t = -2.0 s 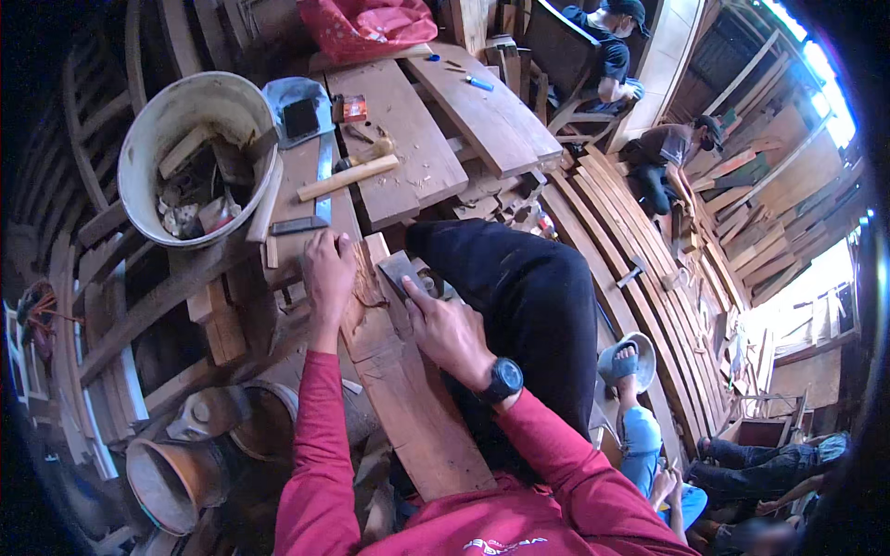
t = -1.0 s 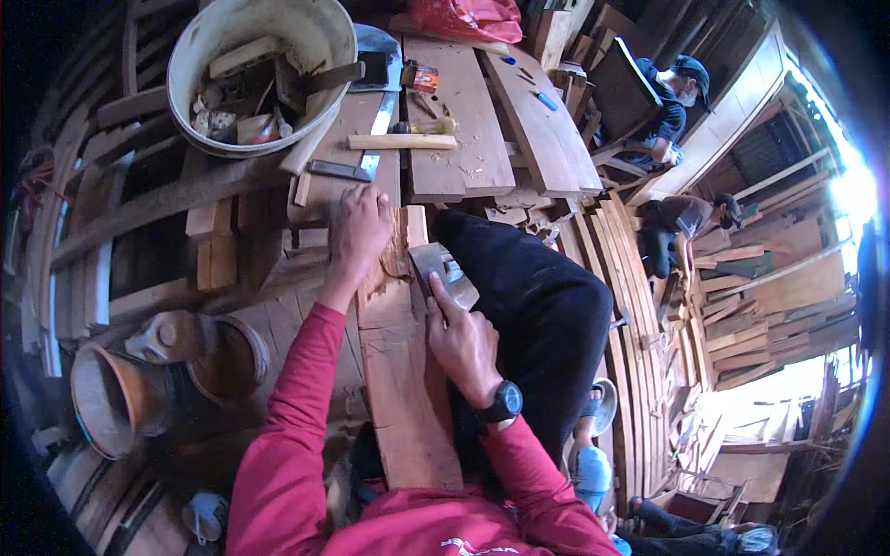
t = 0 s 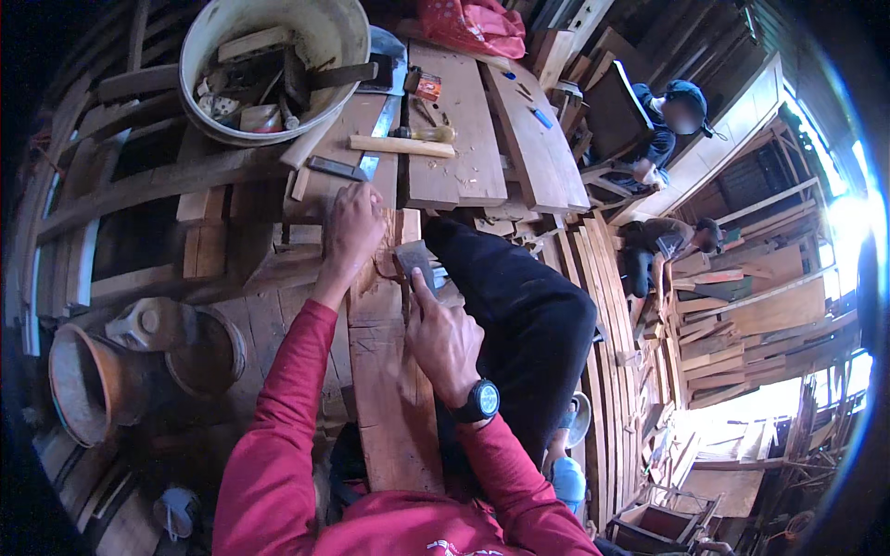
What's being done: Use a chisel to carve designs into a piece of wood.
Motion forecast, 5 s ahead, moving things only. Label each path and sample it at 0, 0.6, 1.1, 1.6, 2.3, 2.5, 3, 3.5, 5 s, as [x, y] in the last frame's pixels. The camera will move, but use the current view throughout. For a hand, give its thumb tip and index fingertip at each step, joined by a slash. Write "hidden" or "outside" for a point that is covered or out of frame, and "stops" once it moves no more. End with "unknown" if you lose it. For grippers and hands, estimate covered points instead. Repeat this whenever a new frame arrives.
wide flat metal chisel: [417, 271] [422, 255] [422, 238] [425, 344] [384, 393] [375, 387] [373, 390] [386, 387] [426, 302]
left hand: [372, 204]/[374, 198] [370, 207]/[371, 206] [372, 207]/[372, 205] [370, 197]/[373, 198] [373, 186]/[359, 187] [369, 185]/[355, 187] [384, 192]/[366, 191] [391, 195]/[369, 194] [417, 213]/[408, 207]
right hand: [419, 303]/[420, 275] [425, 275]/[428, 255] [432, 273]/[429, 230] [420, 407]/[415, 375] [393, 460]/[382, 427] [392, 459]/[379, 429] [401, 467]/[377, 431] [416, 460]/[394, 432] [422, 211]/[425, 238]

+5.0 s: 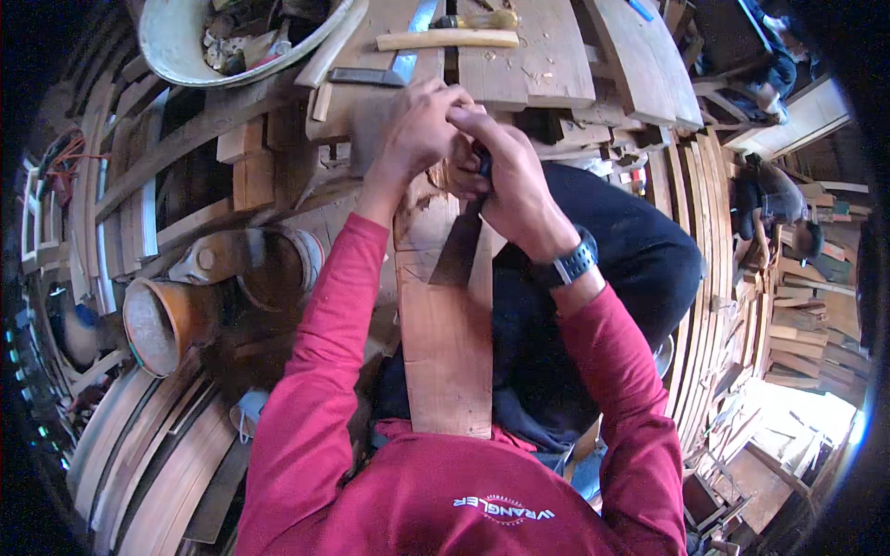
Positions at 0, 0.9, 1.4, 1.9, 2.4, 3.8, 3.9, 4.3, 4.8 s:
wide flat metal chisel: [466, 232] [446, 251] [448, 282] [454, 371] [438, 306] [424, 252] [439, 245] [443, 264] [443, 315]
left hand: [474, 112]/[464, 104] [485, 106]/[454, 103] [486, 103]/[458, 96] [473, 100]/[453, 97] [506, 281]/[506, 264] [495, 97]/[486, 92] [507, 106]/[489, 98] stops
right hand: [458, 113]/[465, 148] [414, 143]/[411, 171] [402, 199]/[420, 226] [407, 320]/[400, 294] [409, 366]/[396, 333] [416, 251]/[421, 210] [425, 214]/[442, 173] [439, 239]/[452, 205] [437, 297]/[440, 265]

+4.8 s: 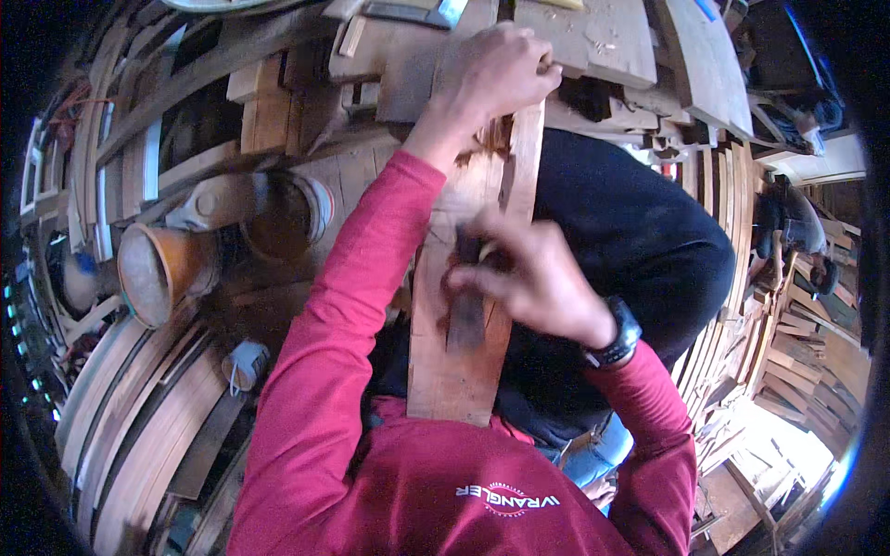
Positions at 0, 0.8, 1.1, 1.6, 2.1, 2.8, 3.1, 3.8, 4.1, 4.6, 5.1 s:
wide flat metal chisel: [467, 292] [479, 237] [479, 232] [459, 295] [501, 222] [478, 259] [487, 248] [478, 230] [477, 258] [453, 300] [464, 242]
left hand: [559, 68]/[536, 60] [551, 63]/[531, 57] [555, 69]/[530, 58] [552, 64]/[533, 55] [555, 60]/[544, 49] [549, 66]/[529, 58] [550, 62]/[537, 52] [555, 68]/[533, 59] [551, 70]/[530, 67] [541, 71]/[524, 69] [540, 67]/[520, 61]
right hand: [464, 271]/[471, 235] [470, 203]/[473, 174] [473, 201]/[479, 172] [460, 246]/[459, 220] [507, 191]/[510, 163] [474, 232]/[481, 203] [490, 223]/[495, 193] [478, 215]/[488, 191] [469, 234]/[477, 167] [445, 247]/[445, 216] [460, 201]/[464, 160]

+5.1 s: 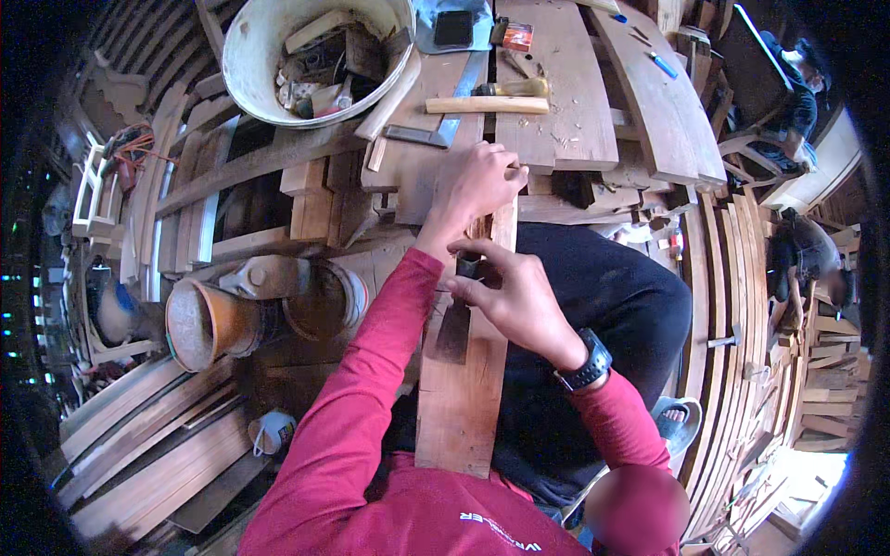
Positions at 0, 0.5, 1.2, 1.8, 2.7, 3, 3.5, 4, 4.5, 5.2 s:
wide flat metal chisel: [458, 314] [453, 369] [455, 362] [455, 380] [444, 368] [440, 346] [439, 351] [444, 347] [448, 359] [448, 336]
left hand: [523, 171]/[509, 168] [522, 177]/[510, 174] [474, 53]/[453, 29] [525, 170]/[525, 158] [478, 47]/[455, 26] [463, 51]/[446, 34] [483, 55]/[475, 35] [514, 153]/[511, 149] [518, 160]/[510, 158] [520, 161]/[514, 161]
right hand: [453, 283]/[458, 253] [444, 326]/[436, 300] [444, 330]/[435, 303] [439, 345]/[429, 319] [428, 338]/[418, 313] [423, 321]/[419, 290] [423, 317]/[423, 288] [434, 307]/[428, 279] [430, 320]/[423, 289] [439, 307]/[434, 273]

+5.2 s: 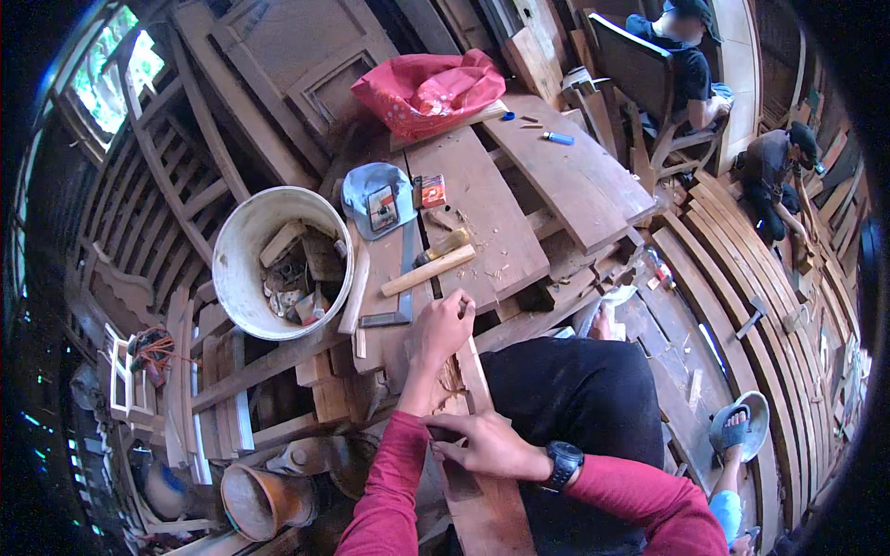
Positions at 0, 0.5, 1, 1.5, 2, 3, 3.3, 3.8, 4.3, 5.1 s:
wide flat metal chisel: [455, 468] [461, 497] [457, 484] [454, 474] [460, 501] [453, 478] [456, 475] [466, 502] [451, 470] [453, 478]
right hand: [439, 449]/[427, 425] [438, 474]/[417, 454] [445, 463]/[422, 439] [442, 454]/[425, 427] [445, 479]/[422, 460] [443, 460]/[427, 438] [443, 459]/[426, 432] [450, 482]/[424, 464] [440, 457]/[421, 424] [437, 464]/[417, 429]

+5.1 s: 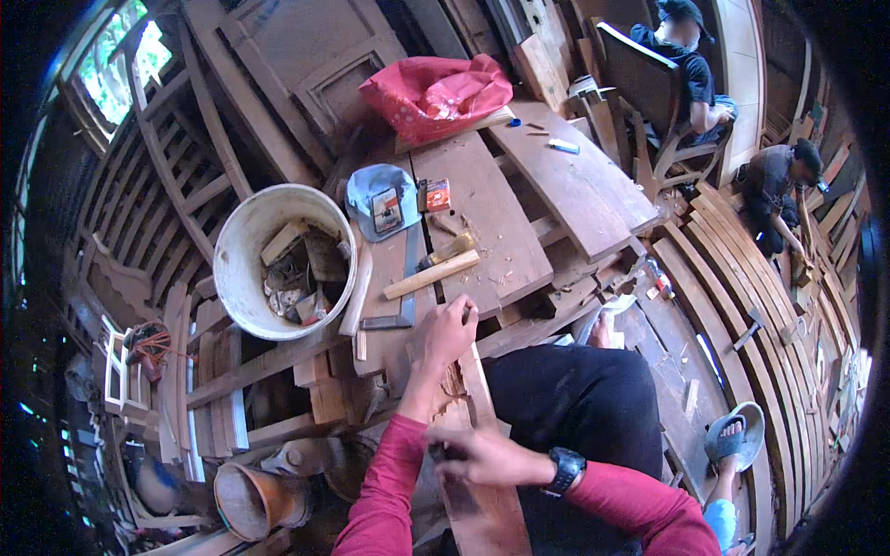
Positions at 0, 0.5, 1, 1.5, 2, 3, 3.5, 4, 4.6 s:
wide flat metal chisel: [455, 484] [454, 487] [452, 455] [455, 483] [456, 450] [463, 461] [470, 420] [466, 420] [459, 425]
right hand: [439, 469]/[421, 433] [438, 462]/[425, 429] [444, 436]/[435, 397] [440, 458]/[427, 421] [447, 430]/[443, 390] [449, 442]/[439, 406] [470, 404]/[468, 367] [466, 411]/[459, 375] [461, 408]/[462, 381]

